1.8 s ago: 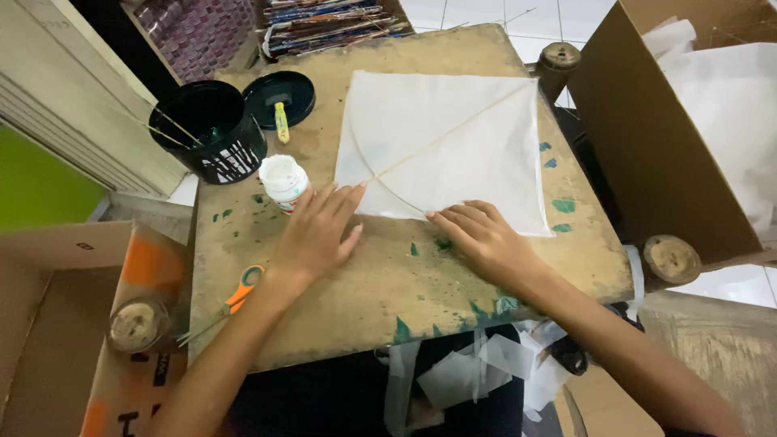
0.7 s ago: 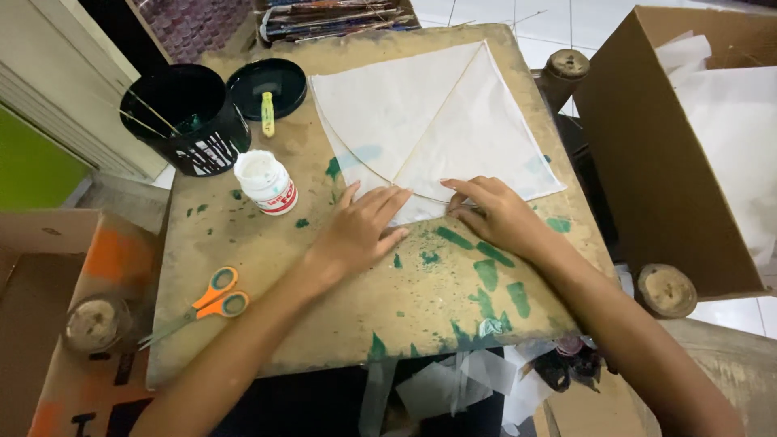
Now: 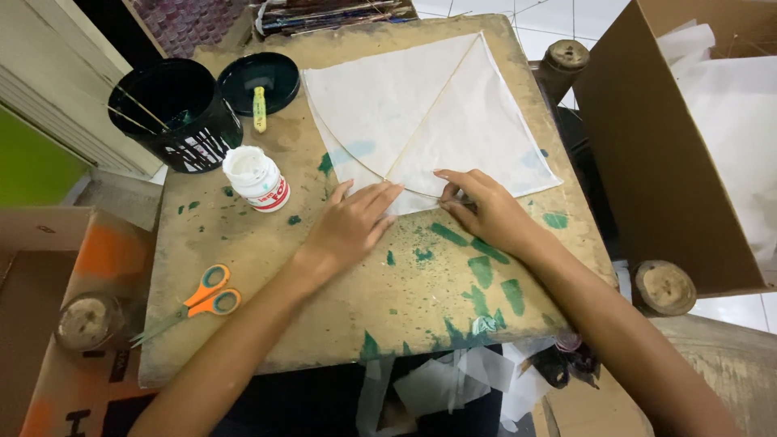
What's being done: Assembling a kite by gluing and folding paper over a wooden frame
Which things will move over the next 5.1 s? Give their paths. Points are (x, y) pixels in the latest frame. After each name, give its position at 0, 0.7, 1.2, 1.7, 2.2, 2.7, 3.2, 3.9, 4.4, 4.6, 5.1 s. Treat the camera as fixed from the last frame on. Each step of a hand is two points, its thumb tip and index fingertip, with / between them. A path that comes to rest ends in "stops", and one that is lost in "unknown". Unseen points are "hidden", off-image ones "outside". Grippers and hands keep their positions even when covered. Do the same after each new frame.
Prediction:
white paper kite with wooden frame: (427, 120) (427, 120) (425, 119) (424, 122) (424, 120) (423, 121) (424, 119) (422, 123) (430, 130) (437, 136) (431, 160)
left hand: (392, 219)/(402, 189) (379, 209)/(398, 187) (371, 208)/(397, 186) (363, 228)/(373, 185) (360, 221)/(372, 179) (361, 213)/(364, 174) (379, 214)/(367, 162) (337, 190)/(337, 143) (334, 194)/(346, 154) (330, 190)/(343, 148) (373, 216)/(355, 171)
right hand: (445, 206)/(435, 174) (453, 201)/(448, 166) (463, 195)/(460, 160) (415, 213)/(407, 188) (395, 208)/(388, 170) (416, 197)/(412, 158) (415, 211)/(411, 162) (430, 203)/(421, 166) (460, 218)/(442, 181) (437, 221)/(423, 184) (427, 206)/(416, 164)

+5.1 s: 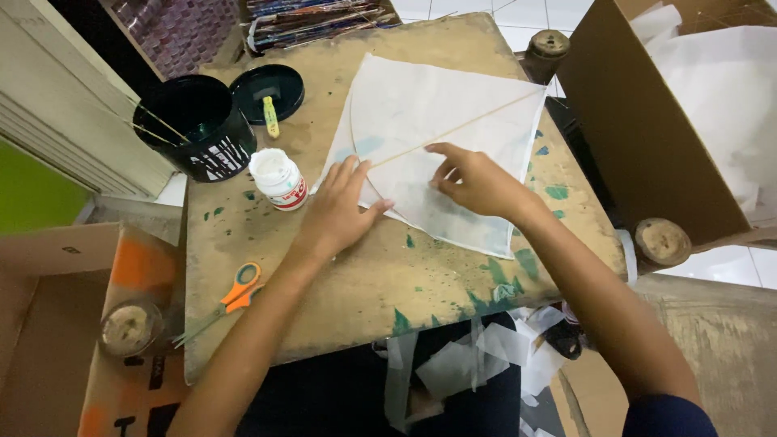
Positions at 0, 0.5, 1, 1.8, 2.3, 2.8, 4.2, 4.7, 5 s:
white paper kite with wooden frame: (439, 146) (441, 145) (462, 172) (458, 168) (461, 168) (461, 167) (457, 165) (473, 166) (501, 134)
left hand: (391, 203)/(369, 164) (420, 204)/(393, 155) (414, 225)/(412, 152) (430, 224)/(415, 172) (384, 183)/(399, 146) (379, 182)/(403, 145) (529, 172)/(531, 145) (523, 161)/(518, 130) (508, 168)/(501, 135)
right hand: (441, 188)/(426, 151) (480, 170)/(480, 136) (497, 173)/(496, 137) (514, 176)/(507, 141) (514, 170)/(514, 134) (514, 170)/(516, 131) (570, 173)/(597, 119) (601, 170)/(631, 119) (626, 159)/(661, 111)

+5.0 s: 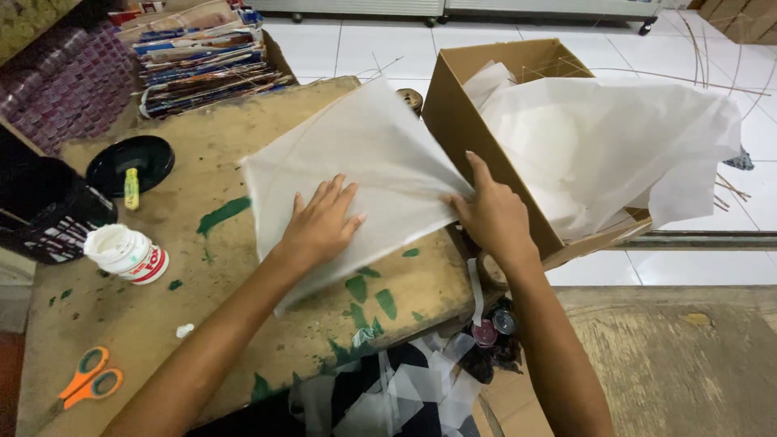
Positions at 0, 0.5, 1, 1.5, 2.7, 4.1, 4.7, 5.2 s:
white paper kite with wooden frame: (346, 188) (302, 222) (330, 231) (318, 232) (330, 196) (314, 198) (333, 201) (327, 211)
left hand: (360, 217)/(355, 187) (342, 244)/(327, 214) (371, 281)/(376, 237) (340, 261)/(330, 216) (285, 224)/(291, 194) (291, 246)/(295, 197) (306, 251)/(298, 205) (295, 248)/(284, 204)
right hand: (450, 201)/(470, 158) (382, 282)/(375, 223) (399, 208)/(403, 175) (420, 202)/(424, 165) (431, 225)/(425, 184) (358, 234)/(356, 203) (337, 233)/(332, 201) (313, 240)/(303, 209)

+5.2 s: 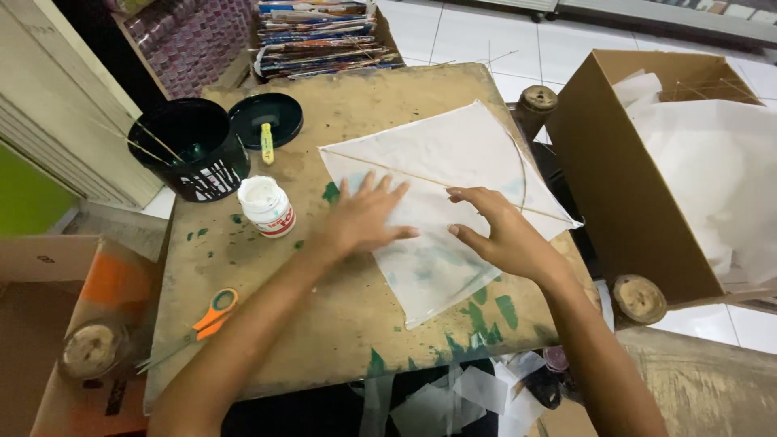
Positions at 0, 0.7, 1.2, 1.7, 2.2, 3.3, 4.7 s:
white glue jar with red label: (267, 208) (267, 208) (267, 208) (267, 206) (283, 222) (289, 226) (282, 228)
left hand: (419, 233)/(408, 186) (373, 203)/(364, 167) (242, 204)/(234, 170) (287, 222)/(254, 180) (285, 243)/(280, 203) (283, 239)/(288, 212) (279, 252)/(275, 214)
right hand: (454, 230)/(449, 197) (412, 206)/(405, 170) (289, 210)/(258, 174) (294, 217)/(273, 195) (325, 252)/(294, 228) (326, 251)/(305, 230) (318, 267)/(292, 251)

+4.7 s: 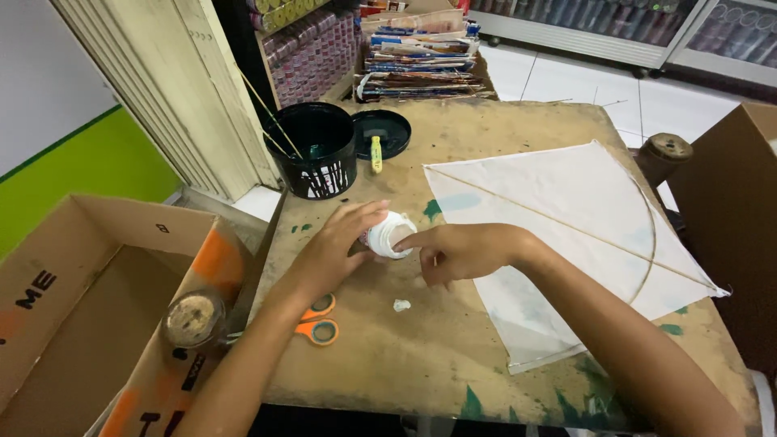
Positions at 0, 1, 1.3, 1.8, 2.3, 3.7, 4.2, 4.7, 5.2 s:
white paper kite with wooden frame: (565, 240) (565, 240) (565, 240) (565, 240) (565, 240) (559, 235) (561, 235) (553, 234) (550, 233)
left hand: (380, 258)/(386, 218) (380, 253)/(380, 222) (381, 253)/(376, 216) (381, 250)/(373, 210) (397, 255)/(360, 175) (451, 260)/(467, 233) (446, 261)/(454, 228) (460, 263)/(470, 248) (451, 264)/(439, 265)
right hand: (424, 280)/(394, 259) (428, 279)/(400, 257) (426, 275)/(399, 248) (429, 270)/(396, 240) (445, 229)/(418, 197) (509, 334)/(518, 279) (515, 328)/(514, 282) (530, 342)/(521, 297) (510, 311)/(508, 273)

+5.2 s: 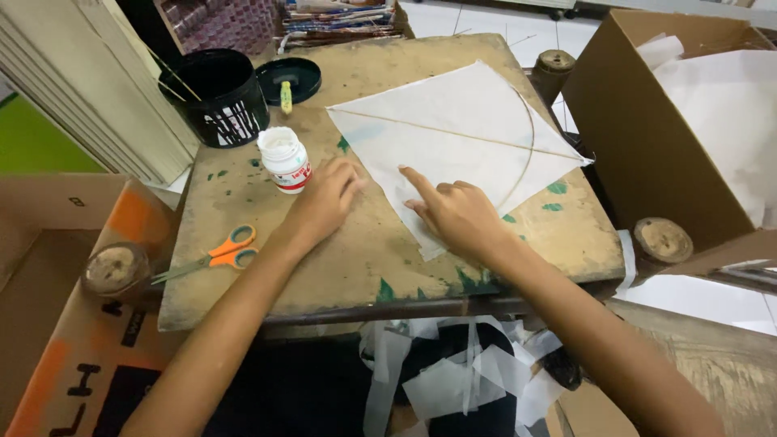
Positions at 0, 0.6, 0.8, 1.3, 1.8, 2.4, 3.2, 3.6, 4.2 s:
left hand: (363, 181)/(354, 186) (377, 199)/(380, 183) (383, 205)/(387, 188) (384, 204)/(387, 188) (390, 205)/(395, 188) (381, 180)/(387, 177) (393, 189)/(405, 182) (395, 177)/(404, 173) (363, 183)/(373, 165)
right hand: (408, 204)/(402, 171) (425, 225)/(414, 187) (434, 235)/(423, 187) (430, 247)/(425, 184) (436, 229)/(420, 189) (432, 233)/(420, 191) (426, 249)/(416, 190) (431, 243)/(415, 197) (464, 267)/(439, 192)

